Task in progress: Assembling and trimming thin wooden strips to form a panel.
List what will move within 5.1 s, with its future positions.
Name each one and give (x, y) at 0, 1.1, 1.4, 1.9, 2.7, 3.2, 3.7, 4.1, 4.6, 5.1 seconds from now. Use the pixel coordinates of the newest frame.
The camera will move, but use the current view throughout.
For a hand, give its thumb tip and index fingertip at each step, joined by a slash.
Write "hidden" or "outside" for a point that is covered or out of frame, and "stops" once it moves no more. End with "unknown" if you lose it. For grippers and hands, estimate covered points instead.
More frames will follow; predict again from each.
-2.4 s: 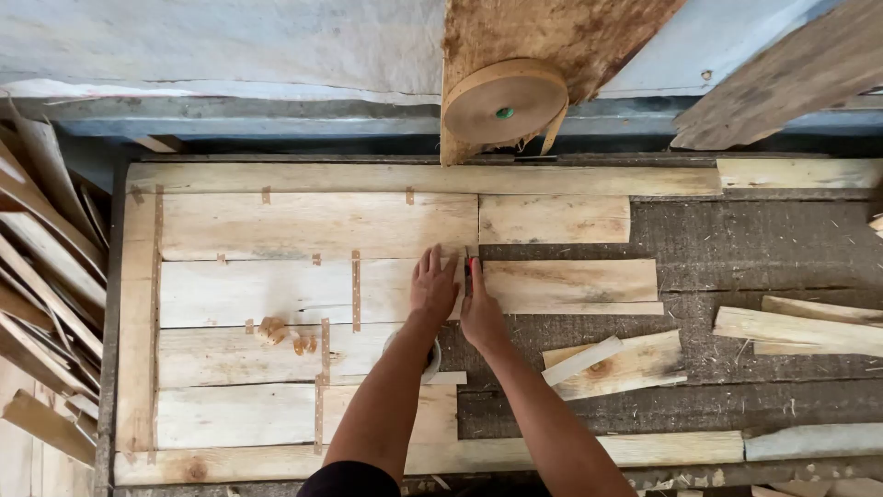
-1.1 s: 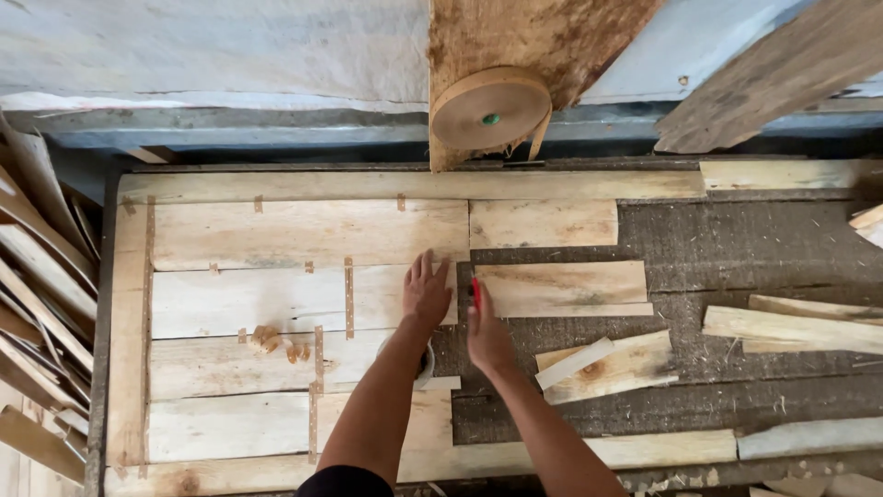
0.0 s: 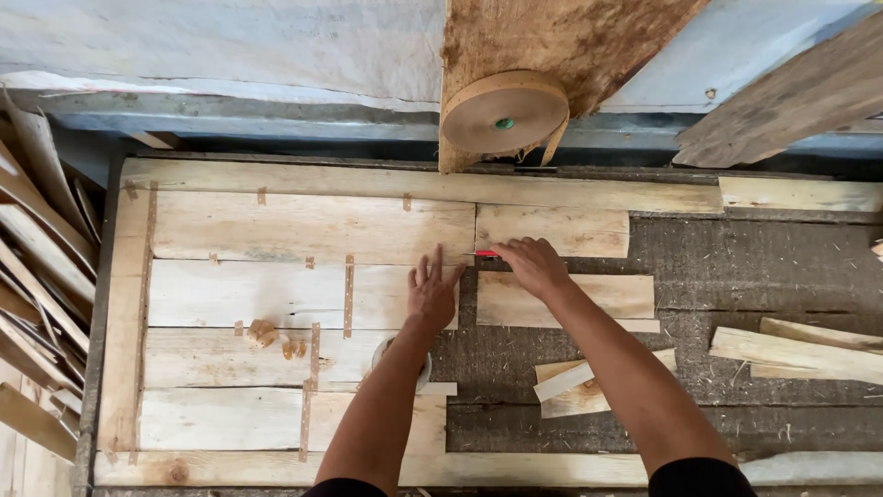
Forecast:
red utility knife: (491, 254) (485, 253) (483, 252) (485, 253) (488, 254) (488, 256) (529, 299) (532, 293) stops
left hand: (450, 289)/(465, 260) (447, 290)/(463, 261) (446, 291)/(462, 261) (447, 293)/(462, 261) (447, 294)/(460, 260) (447, 294)/(459, 261) (445, 295)/(462, 263) (456, 287)/(459, 265) (457, 287)/(456, 265) (468, 274)/(457, 260)
right hand: (517, 255)/(495, 242) (516, 262)/(491, 242) (512, 260)/(488, 240) (516, 261)/(490, 242) (517, 261)/(494, 243) (519, 264)/(496, 247) (534, 306)/(537, 294) (564, 241)/(570, 219) (558, 225)/(573, 200) (554, 229)/(581, 196)

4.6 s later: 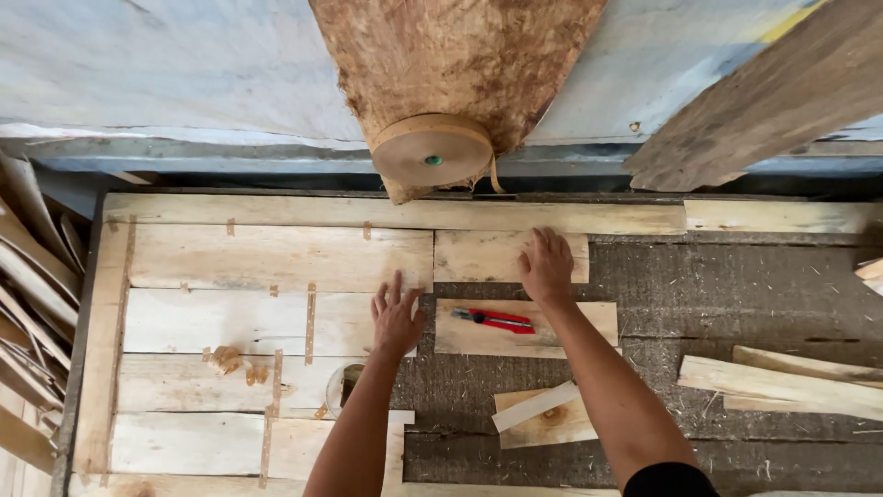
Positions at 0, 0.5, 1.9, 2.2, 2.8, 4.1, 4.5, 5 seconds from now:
left hand: (420, 313)/(421, 292) (431, 301)/(422, 287) (447, 274)/(431, 240) (449, 277)/(435, 233) (454, 292)/(438, 238) (419, 268)/(444, 239) (441, 268)/(445, 240) (444, 269)/(447, 239)
right hand: (521, 253)/(535, 228) (518, 257)/(546, 224) (532, 253)/(569, 219) (535, 253)/(575, 223) (538, 254)/(585, 237) (539, 259)/(574, 236) (539, 258)/(574, 236) (492, 333)/(497, 314)

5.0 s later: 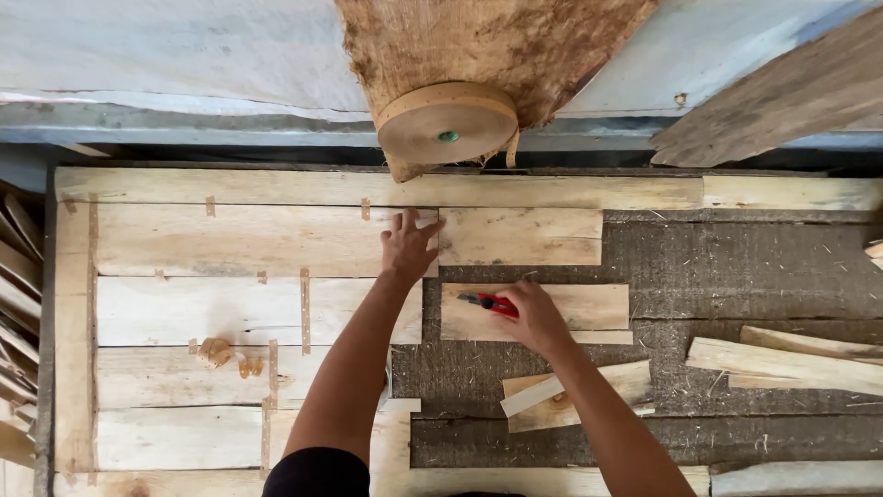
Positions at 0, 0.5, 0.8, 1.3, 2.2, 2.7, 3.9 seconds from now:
red utility knife: (498, 305) (496, 298) (479, 275) (460, 265) (454, 263) stops
right hand: (494, 321)/(499, 300) (491, 305)/(494, 293) (486, 280)/(479, 264) (473, 273)/(460, 256) (472, 264)/(454, 254) (473, 267)/(453, 256) (472, 288)/(452, 259)

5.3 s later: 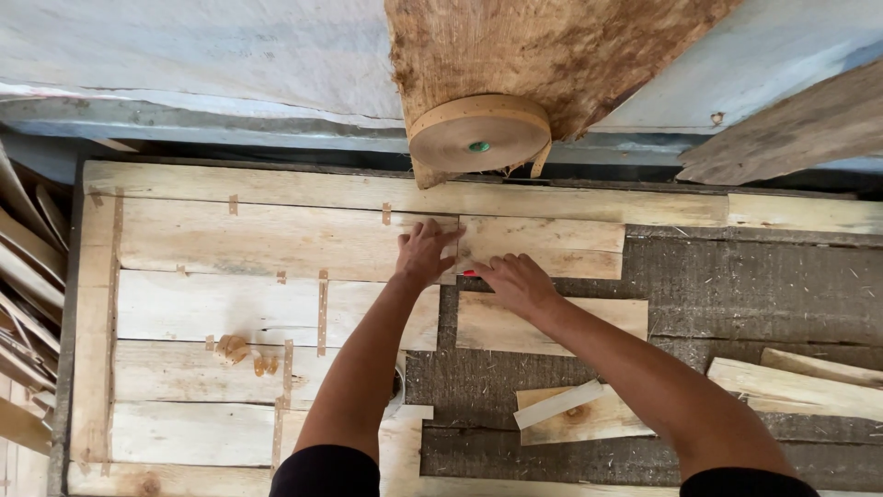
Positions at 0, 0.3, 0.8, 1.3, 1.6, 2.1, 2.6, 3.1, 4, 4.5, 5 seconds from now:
red utility knife: (472, 273) (473, 272) (482, 274) (508, 264) (527, 258) (539, 267) (539, 267) (539, 267) (539, 267) (526, 257) (470, 271)
left hand: (457, 263)/(464, 230) (456, 263)/(465, 229) (454, 261)/(463, 230) (455, 260)/(464, 227) (456, 259)/(464, 225) (458, 260)/(463, 228) (457, 261)/(461, 227) (442, 253)/(460, 227) (437, 276)/(439, 260) stops
right hand: (501, 284)/(476, 261) (504, 283)/(480, 263) (510, 284)/(488, 263) (519, 277)/(515, 260) (533, 266)/(534, 245) (451, 289)/(458, 264) (453, 283)/(457, 265) (452, 288)/(459, 268) (492, 262)/(498, 247) (523, 266)/(528, 245) (482, 274)/(467, 260)

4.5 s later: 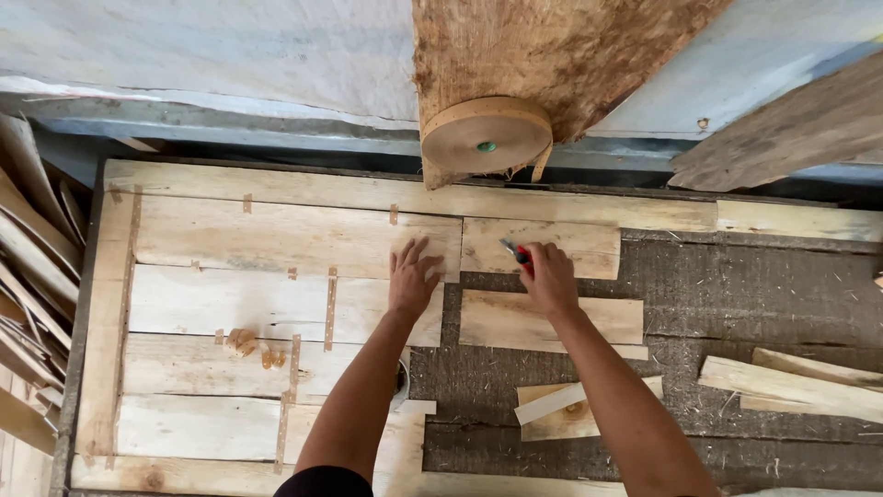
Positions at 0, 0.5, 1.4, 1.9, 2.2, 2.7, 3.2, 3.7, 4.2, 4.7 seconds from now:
red utility knife: (524, 260) (470, 273) (467, 272) (465, 271) (469, 272) (504, 293) (520, 302) stops
right hand: (521, 269)/(526, 248) (481, 276)/(467, 262) (492, 278)/(464, 261) (490, 278)/(467, 261) (493, 279)/(472, 262) (508, 301)/(501, 285) (465, 299)/(471, 279) (440, 295)/(458, 275) (449, 270)/(453, 280) (443, 268)/(451, 282)

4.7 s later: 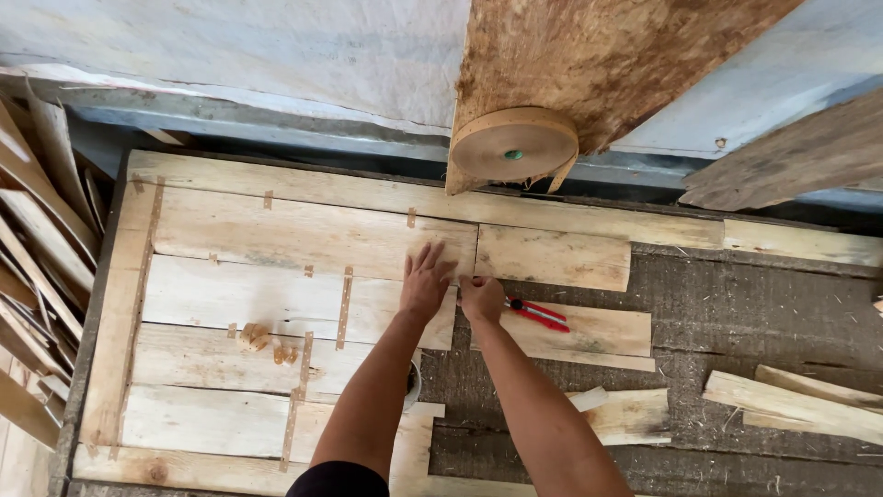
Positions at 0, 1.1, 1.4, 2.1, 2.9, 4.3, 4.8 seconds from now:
red utility knife: (531, 312) (531, 312) (531, 312) (525, 304) (488, 308) (466, 306) (464, 310)
right hand: (459, 275)/(466, 289) (459, 275)/(463, 289) (460, 273)/(465, 287) (533, 319)/(540, 298) (485, 329)/(495, 313) (462, 332)/(474, 310) (461, 337)/(475, 314)

